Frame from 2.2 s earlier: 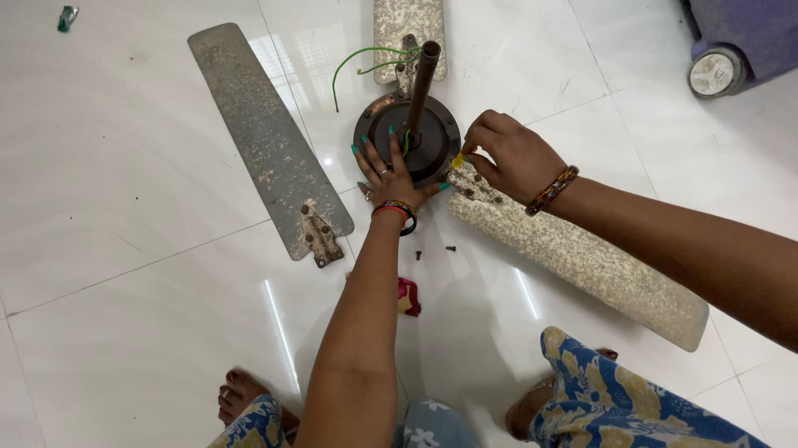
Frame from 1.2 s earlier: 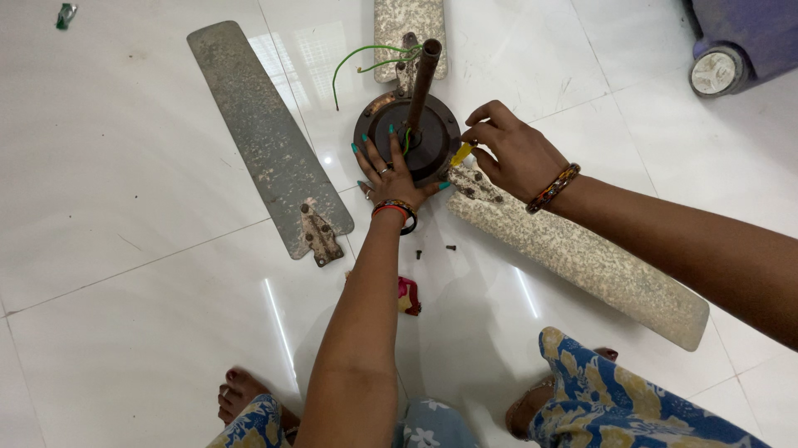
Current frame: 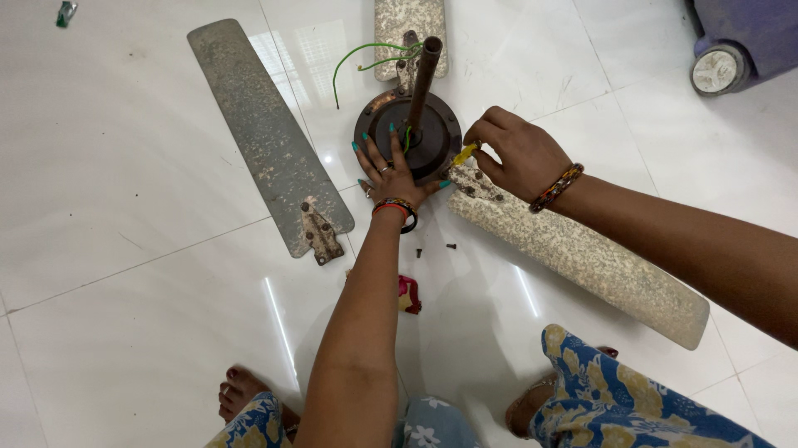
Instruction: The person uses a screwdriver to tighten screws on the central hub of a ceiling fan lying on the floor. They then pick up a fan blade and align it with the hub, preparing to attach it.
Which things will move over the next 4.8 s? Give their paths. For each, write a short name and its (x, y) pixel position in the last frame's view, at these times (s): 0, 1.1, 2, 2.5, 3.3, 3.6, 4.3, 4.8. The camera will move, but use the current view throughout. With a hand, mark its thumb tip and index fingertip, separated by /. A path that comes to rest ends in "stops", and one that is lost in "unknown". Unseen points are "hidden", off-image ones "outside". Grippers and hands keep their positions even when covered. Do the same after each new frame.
yellow-handled screwdriver: (463, 154) (461, 155) (460, 157) (463, 160) (463, 161) (472, 142) (468, 161) (510, 176)
right hand: (480, 156)/(475, 144) (482, 154)/(471, 144) (470, 153)/(475, 145) (475, 153)/(489, 147) (474, 154)/(488, 147) (477, 146)/(479, 130) (452, 175)/(468, 174) (445, 178)/(463, 179)

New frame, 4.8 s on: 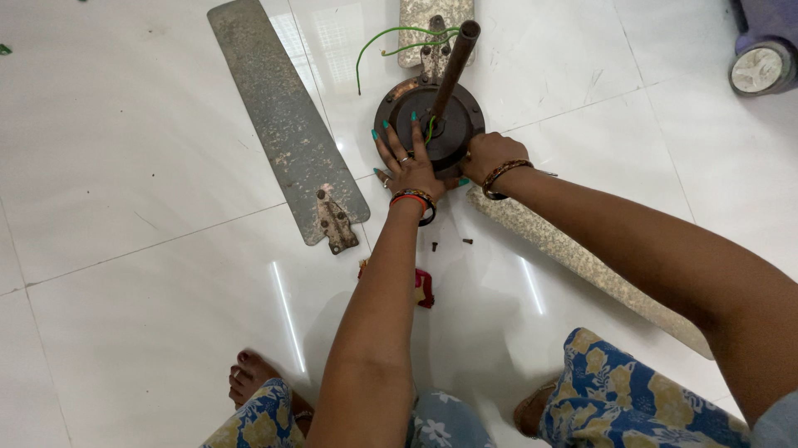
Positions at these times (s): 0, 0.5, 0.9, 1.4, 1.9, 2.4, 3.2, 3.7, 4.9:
yellow-handled screwdriver: (530, 168) (533, 164) (533, 150) (526, 168) (536, 153) (548, 134) (525, 130) (517, 125) (521, 131)
left hand: (465, 185)/(412, 118) (466, 186)/(415, 117) (467, 185)/(414, 118) (460, 185)/(415, 113) (459, 182)/(412, 114) (432, 186)/(428, 146) (518, 142)/(522, 132) (508, 135)/(520, 129) (513, 137)/(521, 141)
right hand: (461, 168)/(480, 169) (468, 170)/(479, 160) (471, 169)/(474, 155) (466, 209)/(462, 197) (459, 205)/(454, 187) (542, 142)/(543, 135) (538, 142)/(531, 129) (531, 148)/(523, 128) (518, 138)/(542, 134)

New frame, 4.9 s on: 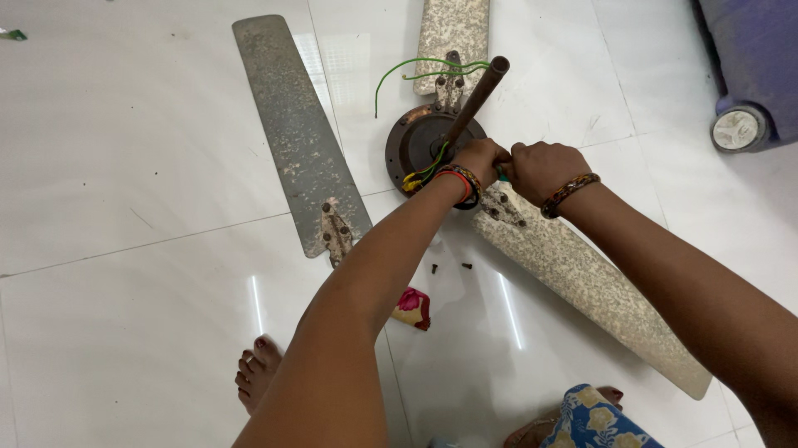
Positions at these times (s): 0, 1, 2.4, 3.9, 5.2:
right hand: (504, 167)/(526, 166) (524, 174)/(521, 158) (514, 188)/(529, 188) (515, 179)/(523, 178) (518, 184)/(526, 181)

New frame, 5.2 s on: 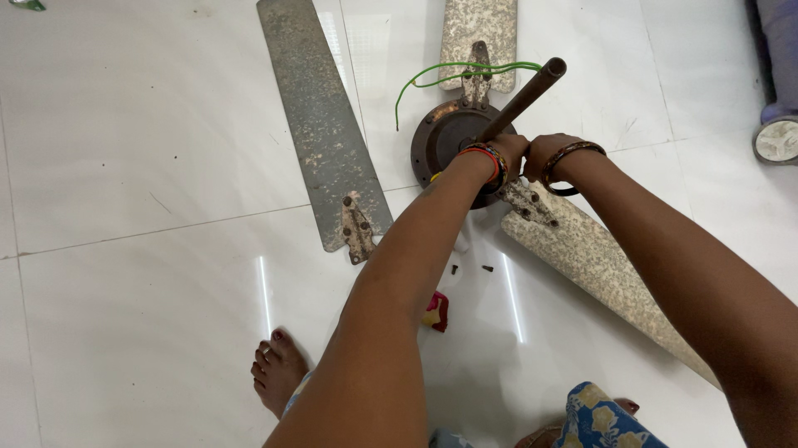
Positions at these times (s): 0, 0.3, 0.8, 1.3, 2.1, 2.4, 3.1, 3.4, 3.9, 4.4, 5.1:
yellow-handled screwdriver: (526, 156) (528, 155) hidden hidden (531, 164) (534, 163) (534, 158) (542, 155) stops
left hand: (509, 170)/(519, 164) (509, 172)/(512, 166) (517, 171)/(536, 158) (513, 173)/(531, 160) (521, 165)/(527, 164) (523, 172)/(528, 166) (539, 172)/(530, 165) (540, 174)/(536, 165) (542, 176)/(534, 168) (539, 176)/(545, 158) (544, 177)/(544, 162)
right hand: (532, 180)/(540, 177) (536, 176)/(543, 174) (542, 177)/(545, 173) (547, 174)/(550, 172) (542, 160)/(566, 159) (550, 161)/(565, 161) (547, 165)/(540, 154) (548, 153)/(576, 153) (557, 161)/(558, 146) (563, 153)/(568, 142) (558, 157)/(575, 149)

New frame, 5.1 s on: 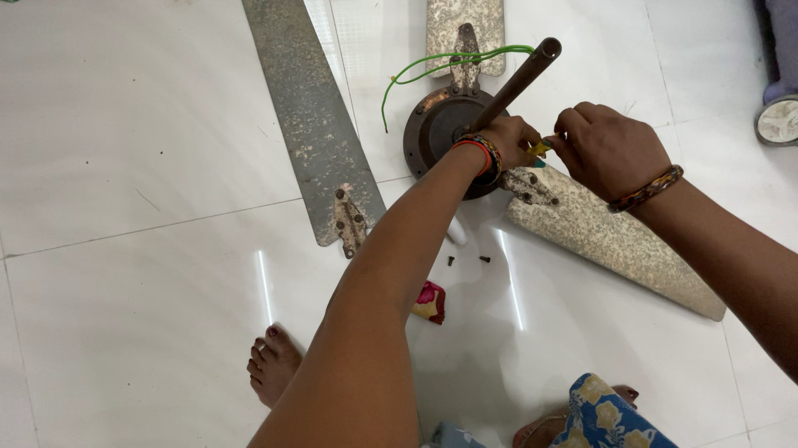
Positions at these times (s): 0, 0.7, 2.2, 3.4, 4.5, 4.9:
right hand: (552, 145)/(570, 137) (559, 150)/(556, 134) (556, 151)/(561, 137) (559, 153)/(568, 140) (568, 158)/(553, 144) (554, 158)/(553, 144)

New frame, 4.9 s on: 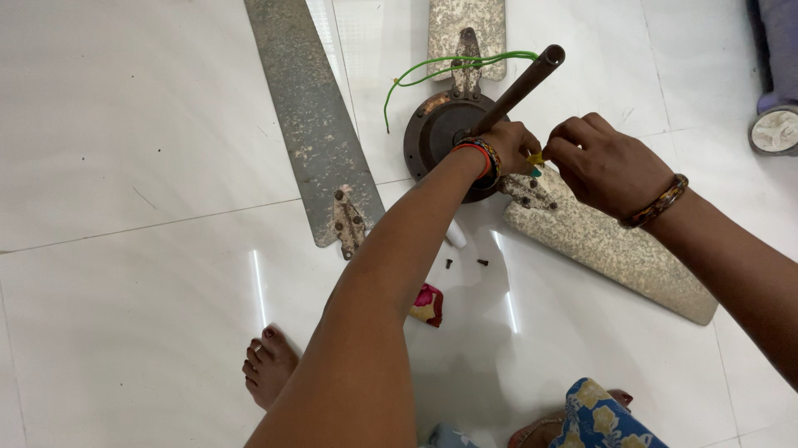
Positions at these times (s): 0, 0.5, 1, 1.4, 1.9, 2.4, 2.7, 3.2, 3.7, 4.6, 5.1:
yellow-handled screwdriver: (535, 158) (537, 157) (540, 155) (540, 155) (538, 157) (539, 157) (538, 162) (542, 156) (542, 157) (542, 127) (539, 126)
left hand: (533, 175)/(539, 156) (532, 173)/(539, 155) (533, 174)/(537, 160) (531, 173)/(536, 159) (529, 173)/(533, 162) (527, 173)/(533, 163) (527, 175)/(533, 164) (525, 169)/(537, 162) (526, 169)/(536, 159) (522, 147)/(531, 138) (524, 141)/(533, 123)
right hand: (554, 163)/(553, 149) (559, 160)/(556, 148) (557, 165)/(558, 144) (558, 166)/(559, 145) (554, 163)/(574, 144) (554, 162)/(568, 146) (557, 168)/(554, 152) (566, 158)/(566, 146) (567, 162)/(561, 148) (537, 178)/(544, 177) (511, 176)/(529, 169)

